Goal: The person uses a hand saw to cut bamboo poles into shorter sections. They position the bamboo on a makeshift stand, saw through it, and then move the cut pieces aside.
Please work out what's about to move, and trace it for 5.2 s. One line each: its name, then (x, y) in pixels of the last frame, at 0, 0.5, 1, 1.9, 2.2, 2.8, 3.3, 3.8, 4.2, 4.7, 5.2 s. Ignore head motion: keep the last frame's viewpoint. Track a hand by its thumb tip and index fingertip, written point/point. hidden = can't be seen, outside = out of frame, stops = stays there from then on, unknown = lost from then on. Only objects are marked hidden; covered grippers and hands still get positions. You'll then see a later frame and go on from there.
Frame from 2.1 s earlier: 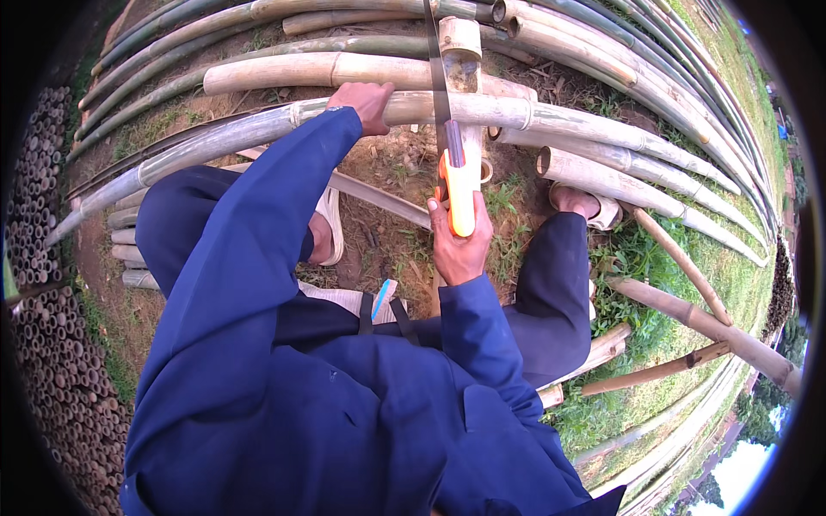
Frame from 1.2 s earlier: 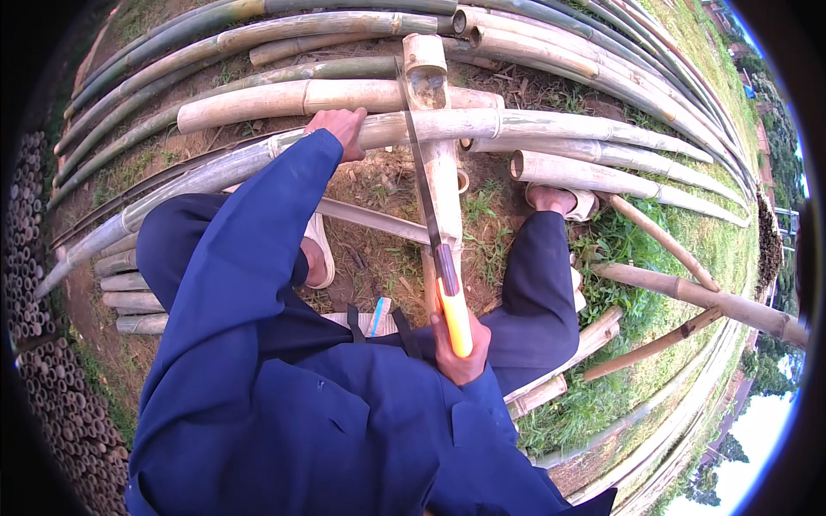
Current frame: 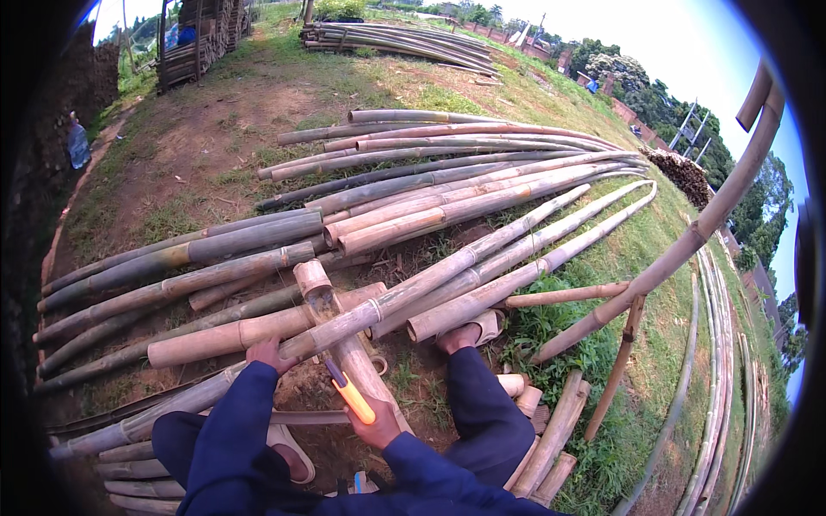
hand saw with orange handle: (329, 365) (352, 407) (327, 368) (330, 352) (360, 404) (318, 351) (379, 438) (377, 427) (325, 356) (327, 355) (325, 347)
left hand: (299, 361)/(276, 342) (278, 343)/(266, 354) (280, 346)/(268, 356) (289, 341)/(278, 352) (284, 345)/(273, 355) (280, 343)/(270, 352) (280, 346)/(270, 355) (277, 344)/(267, 359) (282, 341)/(271, 353) stops
right hand: (346, 409)/(348, 403) (371, 455)/(370, 442) (347, 414)/(349, 409) (351, 400)/(352, 395) (387, 459)/(385, 444) (326, 394)/(330, 381) (402, 485)/(401, 473) (405, 479)/(400, 460) (345, 406)/(351, 407) (347, 404)/(354, 406) (345, 398)/(350, 397)

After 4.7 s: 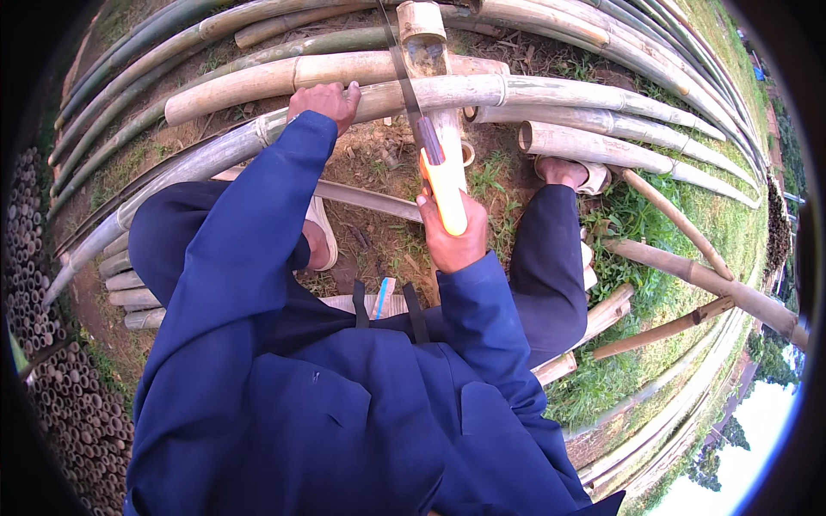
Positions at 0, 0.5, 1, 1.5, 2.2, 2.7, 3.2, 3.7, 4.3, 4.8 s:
hand saw with orange handle: (421, 123) (421, 110) (422, 109) (424, 118) (435, 192) (425, 156) (417, 119) (426, 120) (424, 140) (420, 122)
right hand: (421, 199)/(428, 203) (422, 189)/(428, 189) (425, 186)/(429, 188) (424, 188)/(431, 189) (439, 278)/(446, 251) (430, 240)/(434, 230) (422, 197)/(426, 196) (431, 206)/(435, 201) (429, 221)/(433, 212) (422, 199)/(427, 195)

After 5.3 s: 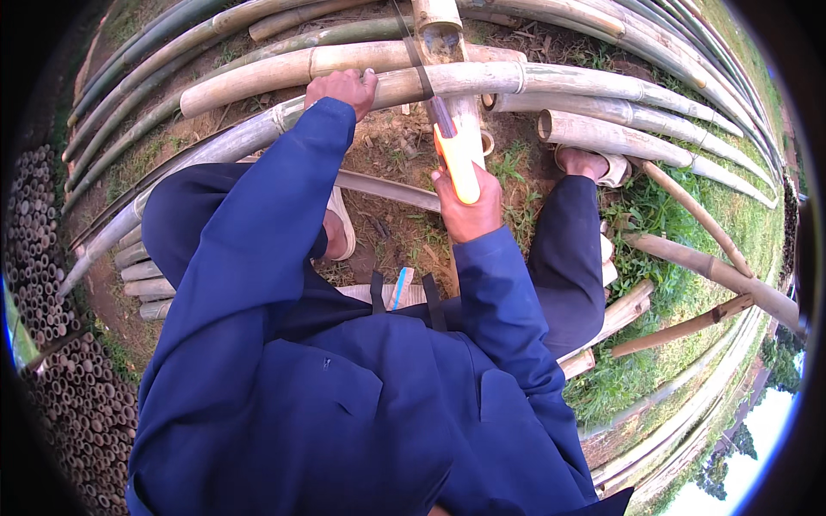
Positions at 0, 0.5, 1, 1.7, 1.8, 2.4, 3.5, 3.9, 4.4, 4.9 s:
hand saw with orange handle: (434, 103) (429, 99) (435, 92) (448, 178) (457, 202) (477, 206) (448, 177) (431, 91) (433, 108) (443, 160)
long grey-green bamboo pole: (226, 143) (226, 146) (231, 142) (228, 149) (227, 147) (249, 142) (228, 152) (233, 143) (236, 146) (235, 152)
right hand: (438, 180)/(444, 175) (438, 180)/(442, 175) (439, 171)/(444, 172) (443, 235)/(446, 220) (452, 268)/(456, 252) (485, 287)/(486, 265) (455, 257)/(460, 239) (430, 168)/(436, 164) (441, 187)/(445, 183) (447, 234)/(451, 226)

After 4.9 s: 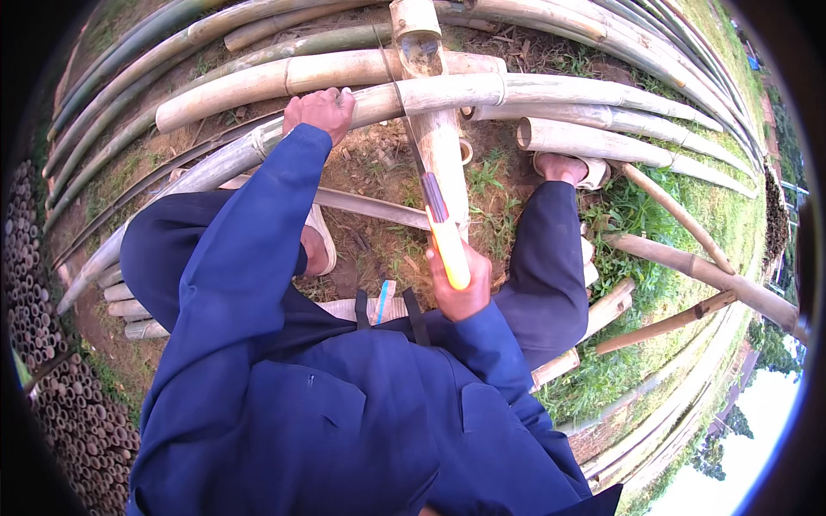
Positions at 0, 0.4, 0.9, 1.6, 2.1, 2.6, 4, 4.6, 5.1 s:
hand saw with orange handle: (426, 174) (447, 248) (436, 215) (405, 107) (437, 216) (447, 260) (438, 217) (452, 253) (539, 296)
left hand: (347, 90)/(331, 101) (343, 92)/(327, 98) (337, 88)/(321, 95) (361, 121)/(345, 79) (350, 128)/(339, 101) (349, 128)/(338, 100) (346, 123)/(339, 94) (348, 139)/(340, 108) (343, 129)/(338, 92)
right hand: (431, 250)/(435, 242) (449, 319)/(454, 293) (440, 291)/(443, 273) (410, 175)/(414, 171) (443, 285)/(446, 270) (452, 327)/(455, 306) (450, 290)/(452, 282) (457, 342)/(462, 336) (523, 418)/(532, 404)

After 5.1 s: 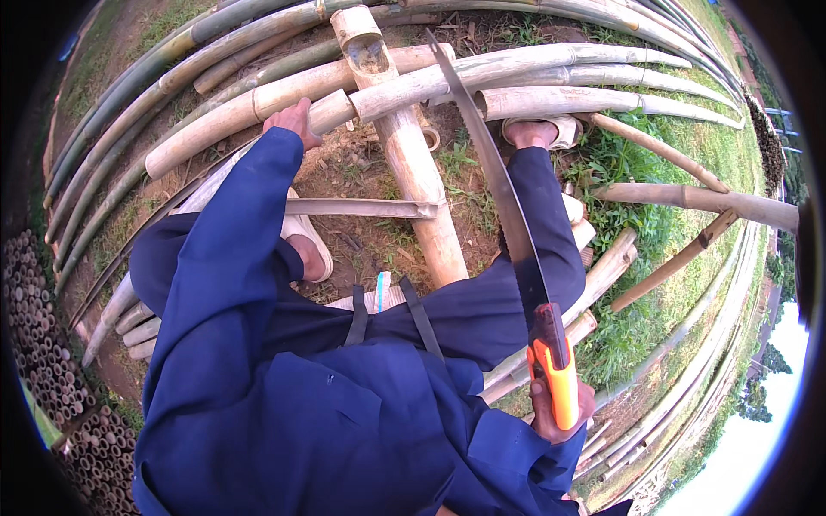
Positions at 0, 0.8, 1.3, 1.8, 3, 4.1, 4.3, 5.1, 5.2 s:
hand saw with orange handle: (523, 252) (492, 241) (472, 252) (487, 216) (456, 200) (639, 257) (669, 275) (531, 299) (535, 310)
long grey-green bamboo pole: (213, 187) (195, 198) (197, 197) (207, 191) (208, 191) (231, 200) (219, 196) (227, 178) (227, 178)
left hand: (318, 142)/(307, 110) (322, 137)/(316, 115) (324, 132)/(319, 109) (332, 132)/(324, 111) (341, 114)/(322, 108) (343, 133)/(329, 137) (337, 136)/(320, 124) (152, 123)/(154, 109) (151, 148)/(165, 136)
right hand: (533, 381)/(539, 364) (513, 350)/(519, 344) (535, 342)/(537, 335) (570, 276)/(571, 239) (481, 254)/(492, 210) (686, 409)/(674, 409) (692, 393)/(687, 387) (543, 342)/(531, 341) (530, 340)/(528, 347)

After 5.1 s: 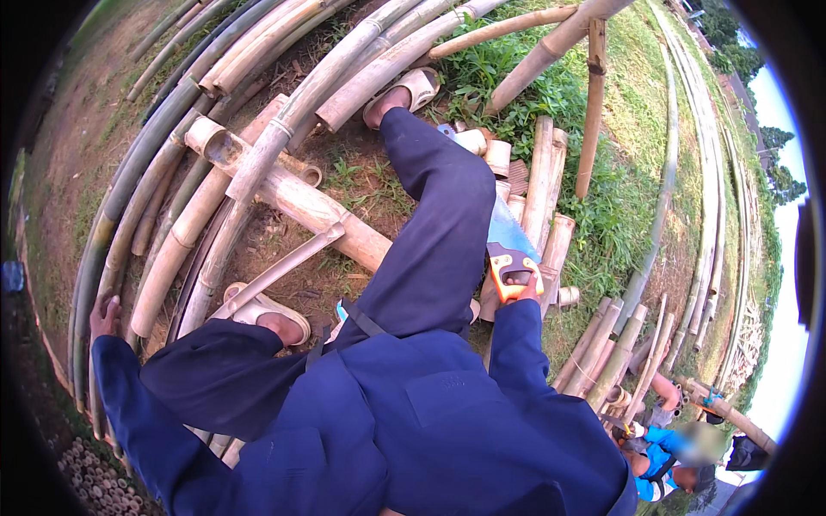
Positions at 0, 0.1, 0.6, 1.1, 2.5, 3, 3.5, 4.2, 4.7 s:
hand saw with orange handle: (507, 243) (518, 249) hidden hidden hidden (375, 213) (375, 213) hidden hidden
long grey-green bamboo pole: (200, 297) (200, 297) (200, 297) (197, 334) (135, 294) (119, 223) (106, 206) (115, 180) (115, 180)
pale bamboo pole section: (323, 77) (323, 77) (323, 77) (323, 77) (323, 77) (323, 77) (323, 77) (323, 77) (396, 4)
left hand: (118, 294)/(115, 284) (125, 312)/(132, 298) (197, 378)/(202, 369) (239, 424)/(243, 423) (114, 315)/(124, 304) (137, 308)/(134, 314) (163, 325)/(167, 313) (245, 154)/(233, 148) (319, 129)/(294, 116)
right hand: (536, 272)/(527, 279) (524, 278)/(529, 285) (279, 205)/(261, 176) (262, 226)/(237, 215) (307, 140)/(268, 113) (231, 94)/(212, 80) (190, 63)/(175, 55) (440, 191)/(445, 163) (452, 164)/(461, 155)

